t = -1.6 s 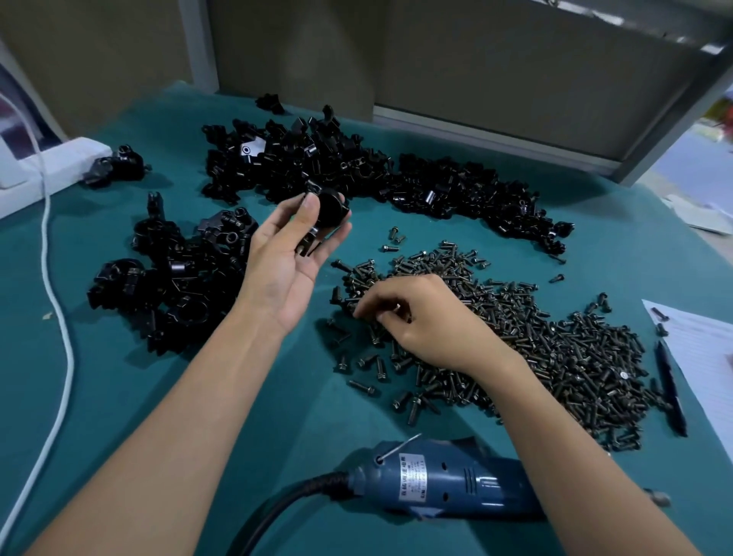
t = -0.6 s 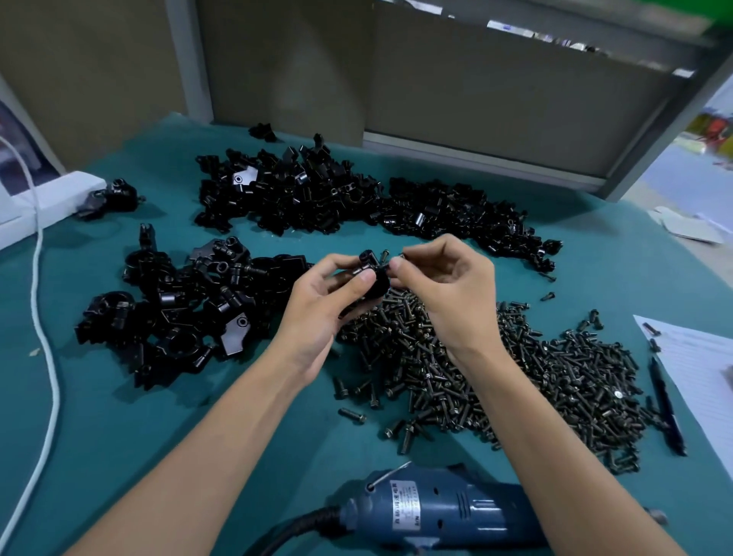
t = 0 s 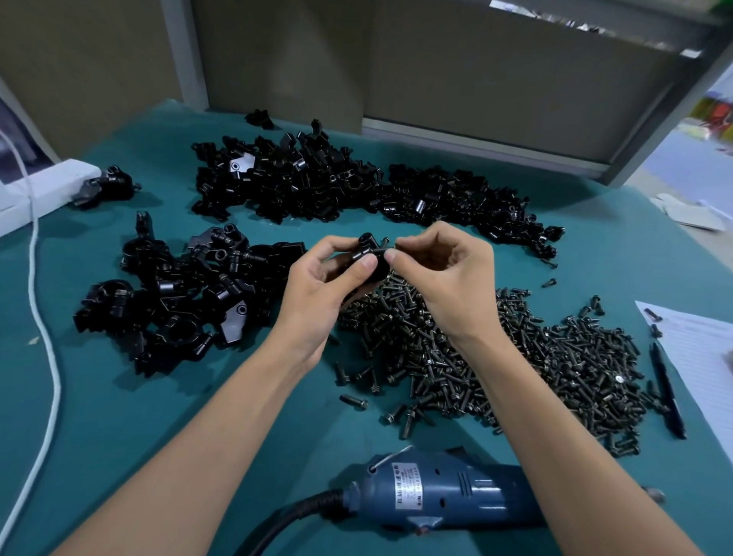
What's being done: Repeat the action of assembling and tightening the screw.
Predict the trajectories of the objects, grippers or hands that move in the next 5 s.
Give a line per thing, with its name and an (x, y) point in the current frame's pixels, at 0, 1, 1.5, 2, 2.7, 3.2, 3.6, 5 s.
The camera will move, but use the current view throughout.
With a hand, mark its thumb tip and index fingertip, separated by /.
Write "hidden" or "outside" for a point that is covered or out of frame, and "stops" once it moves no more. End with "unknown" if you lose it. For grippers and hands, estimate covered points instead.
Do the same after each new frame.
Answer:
black metal clamp: (366, 263) (333, 239) (343, 248) (346, 248) (348, 251) (355, 254) (375, 267) (341, 271)
dark metal screw: (381, 250) (333, 215) (345, 224) (348, 224) (351, 227) (356, 231) (383, 243) (344, 255)
dark metal screw: hidden hidden hidden hidden hidden hidden (399, 261) (367, 269)
left hand: (374, 262)/(368, 247) (325, 230)/(332, 231) (338, 239)/(342, 237) (340, 239)/(344, 238) (342, 243)/(346, 241) (348, 246)/(351, 246) (368, 257)/(374, 254) (369, 279)/(363, 258)
right hand: (387, 254)/(398, 254) (381, 342)/(362, 333) (378, 317)/(364, 313) (407, 310)/(376, 311) (461, 333)/(460, 334) (443, 353)/(439, 353) (413, 260)/(401, 257) unknown

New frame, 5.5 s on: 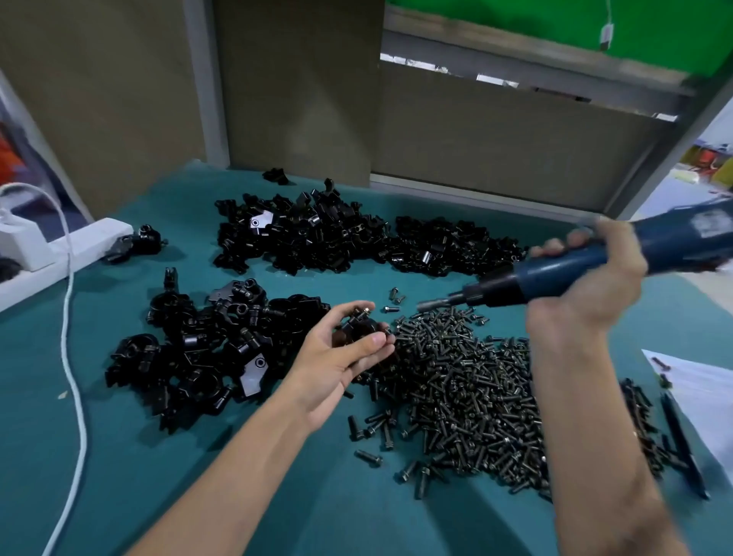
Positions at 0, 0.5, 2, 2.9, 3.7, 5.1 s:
blue electric screwdriver: (596, 261) (542, 241) (526, 249) (537, 238) (552, 231) (541, 236)
black metal clamp: (362, 331) (364, 336) (362, 344) (369, 345) (350, 326) (357, 333)
dark metal screw: (386, 329) (389, 339) (387, 344) (395, 350) (378, 327) (380, 340)
left hand: (382, 341)/(376, 308) (384, 352)/(384, 313) (389, 361)/(388, 326) (391, 364)/(394, 336) (375, 345)/(371, 310) (376, 355)/(378, 320)
right hand: (600, 241)/(606, 249) (516, 210)/(522, 225) (508, 218)/(514, 230) (513, 212)/(515, 218) (538, 213)/(528, 199) (526, 220)/(519, 209)

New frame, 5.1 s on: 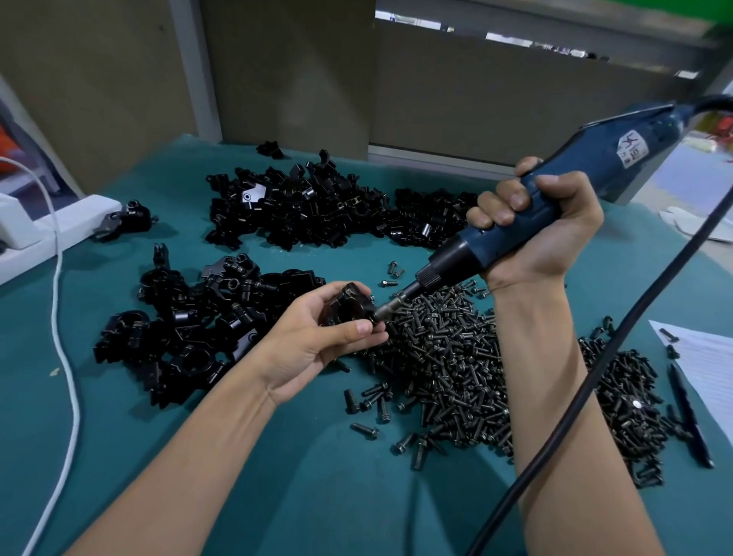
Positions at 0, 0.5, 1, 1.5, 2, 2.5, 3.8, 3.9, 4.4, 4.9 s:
blue electric screwdriver: (545, 201) (542, 196) (554, 195) (661, 215) (485, 437) hidden hidden hidden hidden (490, 539)
black metal clamp: (350, 310) (349, 311) (358, 315) (354, 340) hidden hidden hidden hidden hidden hidden
left hand: (370, 331)/(373, 296) (373, 338)/(379, 303) (379, 336)/(387, 307) (378, 373)/(388, 330) (340, 319)/(329, 280) unknown
right hand: (529, 183)/(522, 172) (529, 182)/(520, 170) (548, 181)/(531, 166) (664, 194)/(602, 156) (405, 470)/(415, 372) unknown

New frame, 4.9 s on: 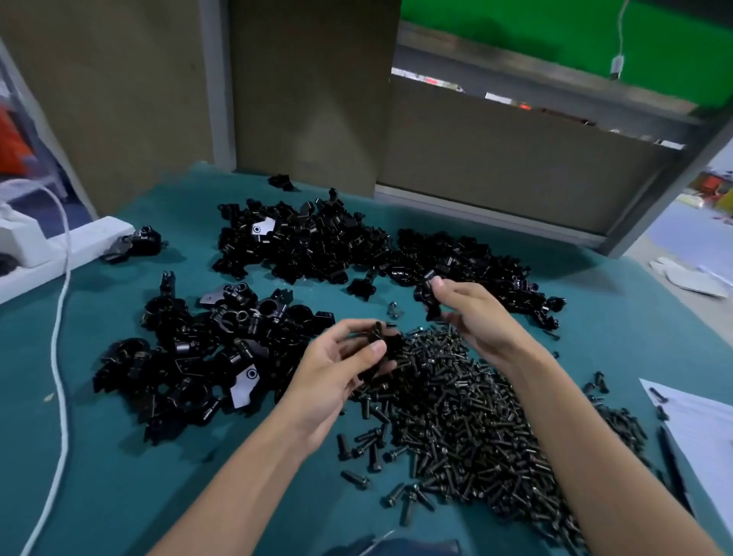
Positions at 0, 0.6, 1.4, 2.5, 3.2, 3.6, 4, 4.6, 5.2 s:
small black clamp cap: (433, 293) (402, 342) (390, 341) (395, 346) (394, 346) (392, 345) (394, 345) (398, 353) (393, 348)
dark metal screw: hidden hidden hidden hidden hidden hidden hidden (447, 331) (395, 332)
left hand: (383, 350)/(384, 328) (387, 349)/(393, 329) (374, 340)/(378, 330) (380, 342)/(385, 339) (380, 342)/(385, 339) (378, 343)/(383, 338) (379, 343)/(384, 339) (387, 351)/(386, 345) (384, 346)/(380, 334)
right hand: (426, 277)/(407, 293) (399, 314)/(376, 345) (448, 305)/(440, 307) (526, 394)/(528, 396) (522, 383)/(512, 374) (530, 378)/(516, 375) (529, 405)/(513, 395) (458, 333)/(448, 322) (407, 326)/(395, 324)

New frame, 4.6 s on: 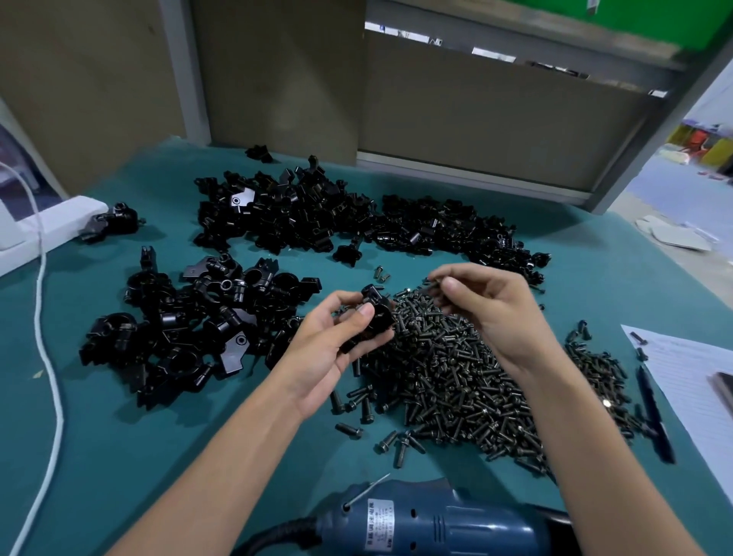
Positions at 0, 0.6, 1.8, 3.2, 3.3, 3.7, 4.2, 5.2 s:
blue electric screwdriver: (463, 528) (463, 528) (463, 528) (557, 255) (563, 238) (547, 226) (537, 228) (531, 226)
black metal clamp body: (372, 315) (367, 307) (356, 302) (354, 317) (355, 317) (365, 321) (364, 328) (364, 327)
small black clamp cap: (383, 311) (377, 306) (367, 298) (365, 312) (365, 312) (375, 315) (375, 322) (374, 323)
dark metal screw: (429, 285) (379, 290) (355, 277) (357, 296) (358, 296) (366, 302) hidden hidden
dark metal screw: hidden hidden (379, 292) (378, 316) (378, 317) (388, 320) hidden hidden
left hand: (372, 308)/(371, 305) (369, 304)/(364, 294) (347, 290)/(363, 286) (385, 336)/(377, 289) (385, 337)/(377, 289) (401, 343)/(387, 291) (396, 350)/(389, 300) (400, 350)/(389, 299)
right hand: (440, 287)/(430, 276) (391, 284)/(377, 281) (378, 295)/(375, 284) unknown

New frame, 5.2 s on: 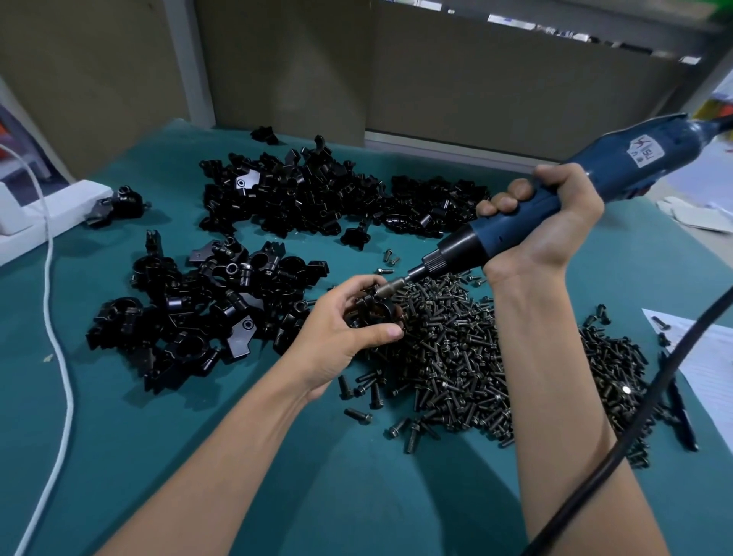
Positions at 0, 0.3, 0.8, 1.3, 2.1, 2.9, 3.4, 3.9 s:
blue electric screwdriver: (552, 204) (551, 200) (550, 200) (566, 190) (581, 183) (584, 180) (581, 180) (577, 180)
black metal clamp body: (372, 313) (371, 313) (370, 311) (379, 312) (362, 295) (369, 297) stops
small black clamp cap: (383, 308) (381, 308) (380, 306) (390, 308) (373, 290) (381, 292) stops
left hand: (410, 337)/(399, 284) (405, 336)/(397, 285) (406, 336)/(395, 285) (408, 337)/(404, 287) (391, 320)/(389, 281) (406, 322)/(396, 282) (407, 310)/(389, 274) (407, 314)/(396, 274)
right hand: (524, 172)/(537, 187) (521, 170)/(535, 186) (523, 166)/(535, 182) (534, 159)/(542, 155) (552, 161)/(559, 151) (554, 155)/(558, 143) unknown

